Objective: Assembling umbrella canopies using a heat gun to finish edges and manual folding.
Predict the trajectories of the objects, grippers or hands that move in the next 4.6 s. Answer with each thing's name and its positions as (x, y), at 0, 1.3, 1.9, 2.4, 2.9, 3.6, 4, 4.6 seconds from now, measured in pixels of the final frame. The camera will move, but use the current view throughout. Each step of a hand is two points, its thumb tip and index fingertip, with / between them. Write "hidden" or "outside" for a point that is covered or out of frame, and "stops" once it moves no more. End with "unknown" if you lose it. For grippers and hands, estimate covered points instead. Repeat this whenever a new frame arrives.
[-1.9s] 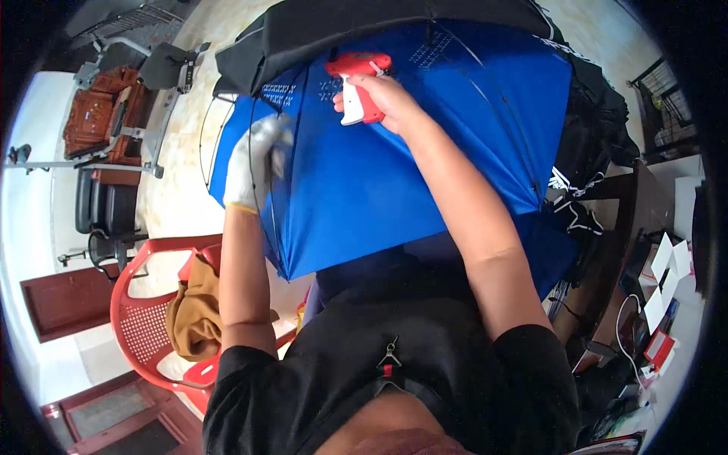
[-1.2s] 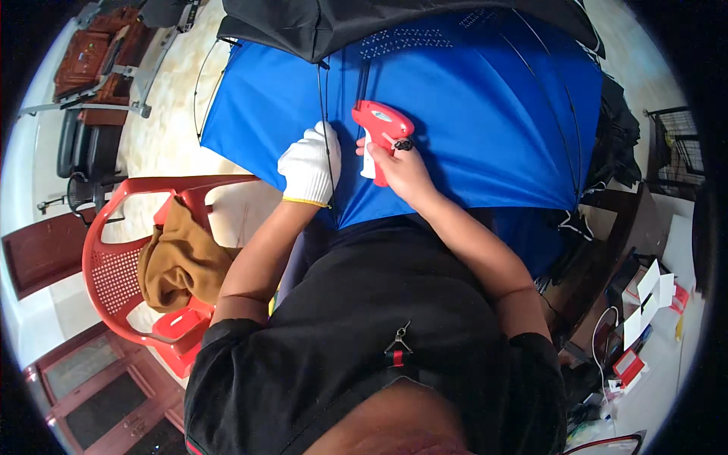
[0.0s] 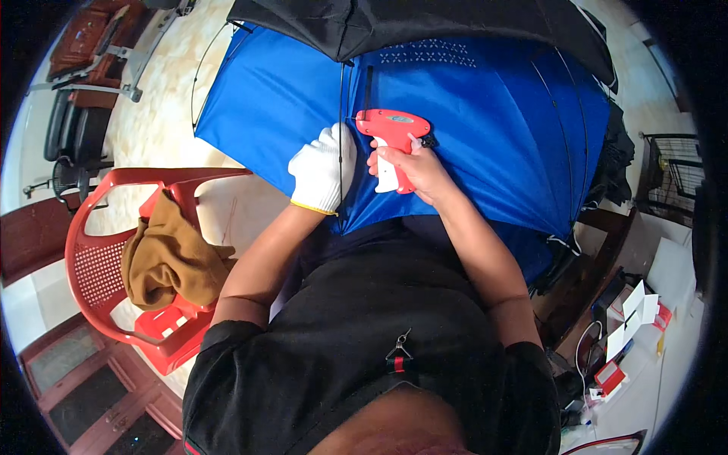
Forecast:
red and white tagging gun: (394, 135) (444, 245) (472, 232) (475, 155) (431, 58) (428, 63) (428, 61) (440, 53)
blue and black double-canopy umbrella: (404, 100) (505, 119) (436, 76) (413, 83) (459, 78) (463, 91) stops
left hand: (348, 138)/(338, 140) (499, 94)/(567, 65) (237, 31)/(219, 27) (332, 37)/(331, 44) (381, 63)/(378, 72) (391, 60)/(386, 68) (394, 59)/(389, 69) (362, 30)/(368, 43)
right hand: (379, 149)/(372, 142) (429, 266)/(418, 235) (444, 257)/(432, 230) (466, 161)/(432, 152) (418, 57)/(405, 53) (413, 68)/(408, 61) (413, 66)/(408, 59) (429, 53)/(413, 50)

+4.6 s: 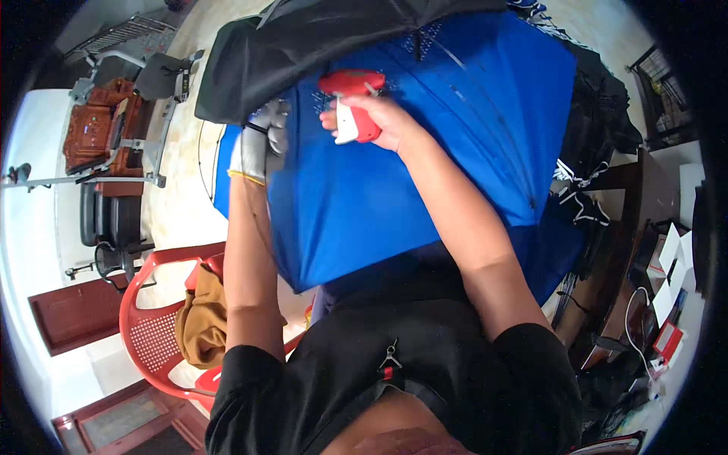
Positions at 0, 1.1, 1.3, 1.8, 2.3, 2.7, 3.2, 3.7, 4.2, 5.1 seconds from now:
red and white tagging gun: (354, 96) (349, 184) (347, 187) (345, 181) (343, 180) (341, 179) (335, 177) (546, 156) (537, 137) (458, 266)
blue and black double-canopy umbrella: (387, 119) (359, 144) (355, 144) (346, 145) (346, 146) (343, 146) (336, 140) (351, 97) (311, 56) (358, 143)
left hand: (283, 108)/(294, 115) (316, 195)/(308, 202) (315, 196)/(307, 202) (314, 197)/(308, 202) (313, 196)/(308, 203) (310, 197)/(306, 201) (300, 194)/(295, 191) (215, 195)/(216, 180) (213, 160)/(210, 158) (264, 49)/(260, 11)
right hand: (342, 101)/(332, 104) (341, 201)/(336, 193) (339, 202)/(334, 195) (337, 197)/(333, 191) unknown

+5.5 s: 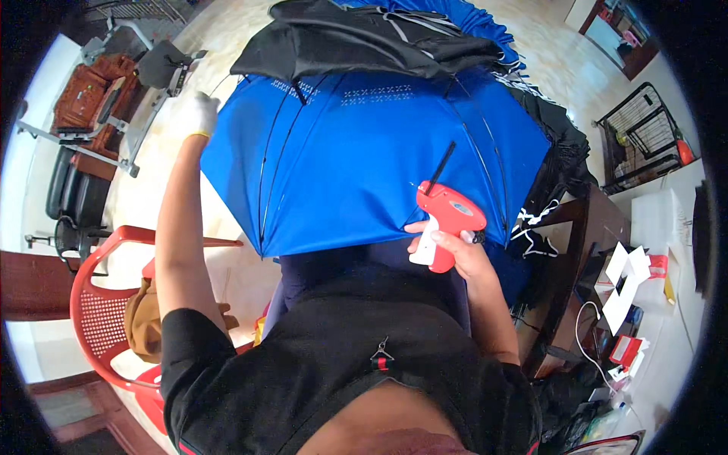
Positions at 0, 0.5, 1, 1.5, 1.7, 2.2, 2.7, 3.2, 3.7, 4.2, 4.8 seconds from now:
red and white tagging gun: (450, 217) (411, 258) (391, 62) (370, 133) (355, 127) (347, 126) (348, 127) (349, 126) (348, 131) (344, 125) (338, 126)
blue and black double-canopy umbrella: (370, 125) (345, 150) (336, 146) (346, 156) (361, 155) (362, 151) (361, 149) (363, 147) (362, 150) (357, 144) (351, 144)
left hand: (221, 99)/(209, 99) (305, 107)/(304, 114) (307, 111)/(304, 117) (308, 119)/(309, 124) (315, 132)/(316, 136) (310, 127)/(311, 132) (310, 126)/(310, 131) (316, 126)/(313, 131) (311, 126)/(308, 129) (308, 129)/(305, 133) (305, 125)/(304, 131)
right hand: (428, 237)/(417, 215) (396, 274)/(379, 254) (363, 84)/(355, 69) (364, 130)/(354, 137) (345, 124)/(339, 130) (332, 131)/(329, 128) (335, 126)/(332, 127) (336, 129)/(332, 127) (332, 132)/(329, 131) (329, 132)/(327, 129) (324, 132)/(322, 128)

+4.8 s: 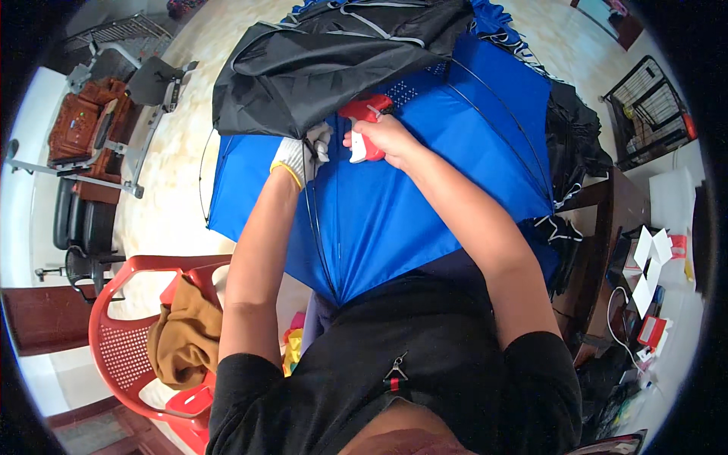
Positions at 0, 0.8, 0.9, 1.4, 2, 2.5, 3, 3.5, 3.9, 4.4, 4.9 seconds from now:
red and white tagging gun: (365, 119) (367, 121) (365, 120) (362, 122) (364, 123) (368, 117) (368, 188) (366, 203) stops
blue and black double-canopy umbrella: (381, 136) (390, 136) (389, 135) (381, 137) (386, 142) (385, 144) (362, 173) (363, 173) (359, 172) (355, 173) (353, 173)
left hand: (329, 123)/(328, 129) (336, 122)/(332, 129) (336, 121)/(333, 129) (326, 123)/(326, 128) (333, 120)/(332, 130) (294, 157)/(308, 170) (326, 214)/(316, 220) (327, 214)/(319, 217) (326, 215)/(319, 219) stops
right hand: (351, 127)/(348, 123) (356, 126)/(351, 121) (354, 127)/(349, 121) (350, 126)/(343, 126) (348, 132)/(342, 131) (362, 118)/(349, 121) (359, 207)/(350, 204) (355, 223)/(350, 217) (353, 219)/(349, 216) (351, 218)/(346, 215) (347, 220)/(341, 220)

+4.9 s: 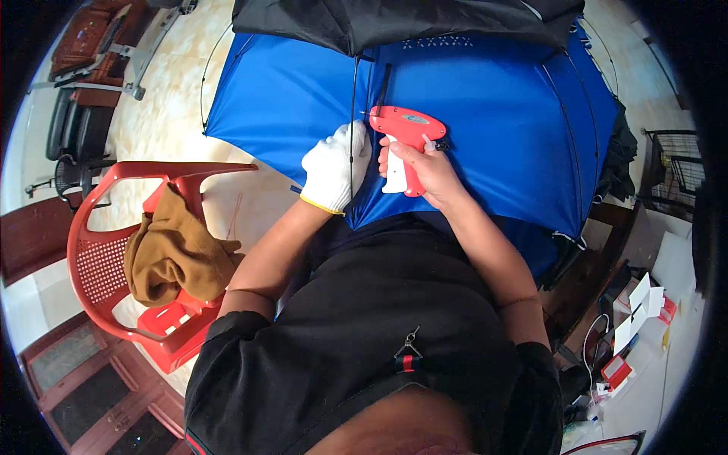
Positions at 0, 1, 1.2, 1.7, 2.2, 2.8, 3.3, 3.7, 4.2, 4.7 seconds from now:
red and white tagging gun: (407, 134) (606, 301) (596, 335) (590, 342) stops
blue and black double-canopy umbrella: (412, 94) (510, 85) (517, 81) (519, 61) (469, 53) (379, 47) (440, 84) (527, 103) (610, 119) (590, 103)
left hand: (363, 138)/(357, 140) (402, 104)/(396, 92) (400, 98)/(395, 86) (402, 113)/(398, 101) (381, 121)/(375, 102) (393, 137)/(388, 123) (451, 83)/(439, 70) (484, 128)/(487, 102) (433, 294)/(469, 250) (419, 243)/(452, 232)
right hand: (393, 145)/(383, 143) (605, 311)/(610, 319) (597, 341)/(600, 350) unknown

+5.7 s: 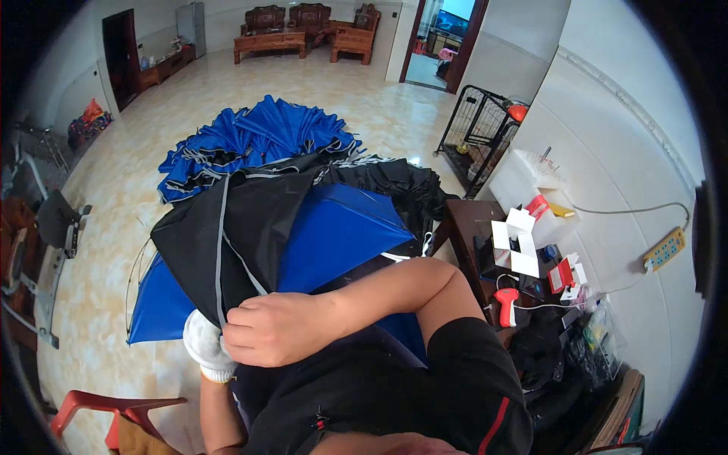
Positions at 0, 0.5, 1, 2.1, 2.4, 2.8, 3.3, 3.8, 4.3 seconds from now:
blue and black double-canopy umbrella: (259, 245) (254, 246) (237, 262) (262, 246) (259, 245) (255, 250) (239, 267) (264, 246) (266, 240)
left hand: (235, 329)/(227, 311) (230, 325)/(222, 308) (201, 358)/(179, 339) (258, 332)/(253, 316) (236, 321)/(223, 305) (236, 331)/(221, 312) (139, 384)/(129, 382) (267, 344)/(268, 324) (237, 319)/(238, 299)
right hand: (251, 354)/(251, 344) (244, 356)/(244, 345) (287, 283)/(283, 267) (260, 353)/(260, 346) (248, 345)/(245, 336) (251, 345)/(242, 330) (266, 317)/(266, 307) (259, 356)/(251, 356) (254, 344)/(252, 334)

